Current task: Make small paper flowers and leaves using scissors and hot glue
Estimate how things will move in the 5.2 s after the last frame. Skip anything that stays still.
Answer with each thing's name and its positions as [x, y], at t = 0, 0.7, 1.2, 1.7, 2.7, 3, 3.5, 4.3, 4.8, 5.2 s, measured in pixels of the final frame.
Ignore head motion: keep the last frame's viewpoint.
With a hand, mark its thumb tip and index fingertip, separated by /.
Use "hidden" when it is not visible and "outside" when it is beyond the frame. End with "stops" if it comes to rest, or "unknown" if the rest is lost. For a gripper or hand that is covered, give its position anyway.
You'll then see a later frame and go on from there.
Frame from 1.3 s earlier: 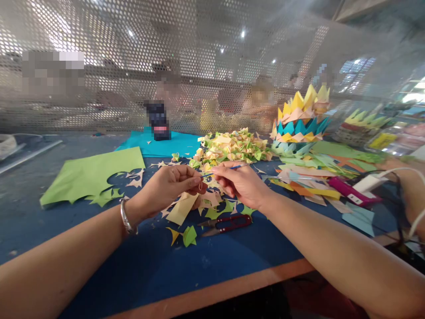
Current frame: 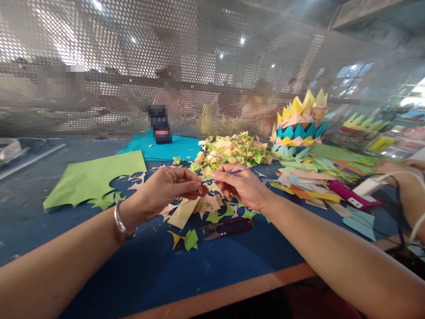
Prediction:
thin blue stick: [224, 175] [224, 174] [225, 175] [224, 175] [221, 171] [221, 171] [221, 172] [226, 170] [222, 184] [218, 213]
small peach paper flower: [201, 188] [201, 186] [201, 187] [201, 185] [196, 178] [194, 178] [195, 178] [194, 172] [193, 176] [199, 179]
left hand: [206, 185]/[203, 186] [205, 182]/[202, 180] [206, 183]/[199, 181] [205, 183]/[201, 182] [200, 177]/[194, 176] [198, 173]/[192, 170] [201, 173]/[195, 168] [200, 174]/[190, 159] [196, 173]/[185, 162] [204, 178]/[192, 168]
right hand: [210, 175]/[217, 184] [209, 175]/[218, 185] [209, 177]/[219, 185] [209, 176]/[217, 184] [215, 170]/[224, 178] [218, 169]/[226, 177] [216, 172]/[225, 179] [216, 169]/[226, 177] [214, 186]/[220, 190] [214, 189]/[215, 192]

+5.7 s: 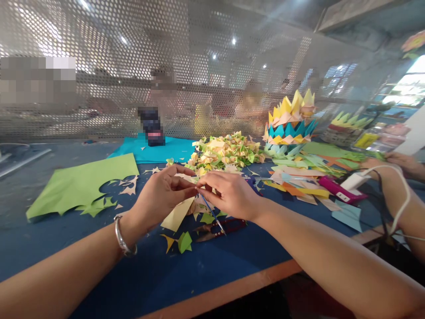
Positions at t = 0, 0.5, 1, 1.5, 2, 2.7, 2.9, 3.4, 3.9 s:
pale yellow paper strip: [178, 214] [178, 214] [178, 214] [178, 214] [178, 214] [181, 204] [183, 202] [179, 203] [169, 188]
left hand: [202, 190]/[194, 177] [201, 185]/[194, 177] [199, 186]/[192, 181] [202, 199]/[197, 194] [202, 202]/[199, 199] [194, 208]/[193, 187] [191, 208]/[193, 182] [178, 211]/[194, 181] [174, 191]/[180, 182]
right hand: [199, 190]/[197, 192] [200, 187]/[200, 192] [202, 185]/[202, 189] [224, 163]/[225, 168] [257, 193]/[261, 195] [254, 174]/[254, 177] [231, 188]/[233, 193] [215, 213]/[210, 214] [223, 206]/[218, 209]

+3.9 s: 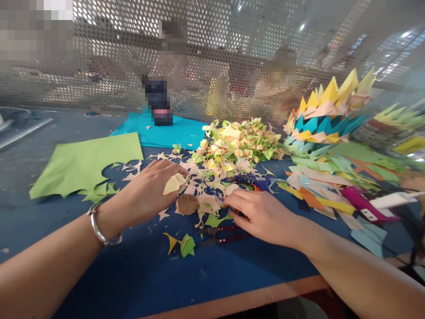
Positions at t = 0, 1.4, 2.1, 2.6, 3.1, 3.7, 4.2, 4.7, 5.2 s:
green paper leaf cutout: [187, 245] [187, 245] [204, 205] [216, 203] [215, 204] [218, 197] [206, 243] [206, 243] [210, 224]
pale yellow paper strip: [174, 184] hidden hidden hidden [165, 187] stops
left hand: [179, 189]/[186, 177] [193, 208]/[183, 209] [192, 205]/[197, 208] [202, 198]/[209, 197] [210, 211]/[224, 206] [218, 206]/[215, 192] [217, 196]/[213, 195] [207, 224]/[212, 222] [207, 272]/[206, 293]
right hand: [232, 211]/[225, 212] [223, 237]/[228, 228] [222, 223]/[222, 217] [228, 209]/[227, 215] [228, 208]/[226, 211] [230, 206]/[227, 208] [218, 210]/[219, 202] [221, 211]/[216, 214] [224, 209]/[220, 212]

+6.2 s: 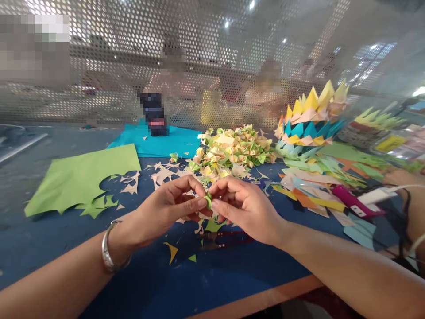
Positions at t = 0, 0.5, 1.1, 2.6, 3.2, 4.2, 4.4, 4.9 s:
left hand: [211, 201]/[203, 202] [204, 196]/[201, 197] [215, 205]/[214, 195] [210, 201]/[198, 203] [215, 200]/[206, 193] [217, 205]/[209, 199] [217, 207]/[210, 199] [214, 213]/[206, 196]
right hand: [210, 206]/[209, 200] [218, 201]/[218, 199] [216, 205]/[214, 206] [213, 207]/[212, 198] [212, 209]/[211, 199] [218, 205]/[213, 202] [220, 206]/[215, 205] [222, 206]/[217, 206]

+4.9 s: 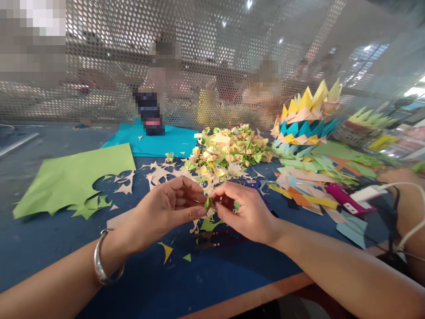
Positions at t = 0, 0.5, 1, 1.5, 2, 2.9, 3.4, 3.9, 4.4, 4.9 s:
green paper leaf cutout: [209, 204] [208, 206] [208, 207] [208, 208] [207, 208] [208, 214] [202, 210] [200, 239] [204, 233] [212, 206]
left hand: [208, 212]/[201, 196] [208, 216]/[200, 197] [208, 217]/[201, 195] [206, 216]/[200, 197] [202, 211]/[201, 215] [204, 216]/[201, 216] [203, 209]/[198, 204] [199, 233]/[199, 229] [206, 210]/[204, 210] [196, 212]/[201, 218]
right hand: [216, 205]/[211, 206] [216, 207]/[211, 208] [216, 207]/[211, 208] [216, 208]/[211, 208] [212, 210]/[209, 209] [212, 216]/[210, 216] [211, 217]/[211, 218] [209, 238]/[196, 236] [210, 234]/[204, 233] [213, 214]/[212, 205]

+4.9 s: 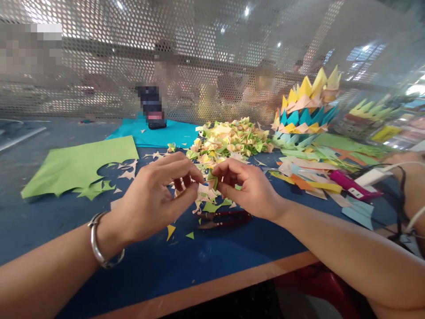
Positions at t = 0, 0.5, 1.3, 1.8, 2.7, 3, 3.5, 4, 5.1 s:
left hand: [197, 182]/[202, 189] [202, 183]/[206, 188] [206, 183]/[203, 181] [201, 185]/[206, 188] [206, 189]/[206, 190] [205, 187]/[206, 192] [207, 190]/[201, 192] [207, 188]/[203, 191] [202, 185]/[202, 193]

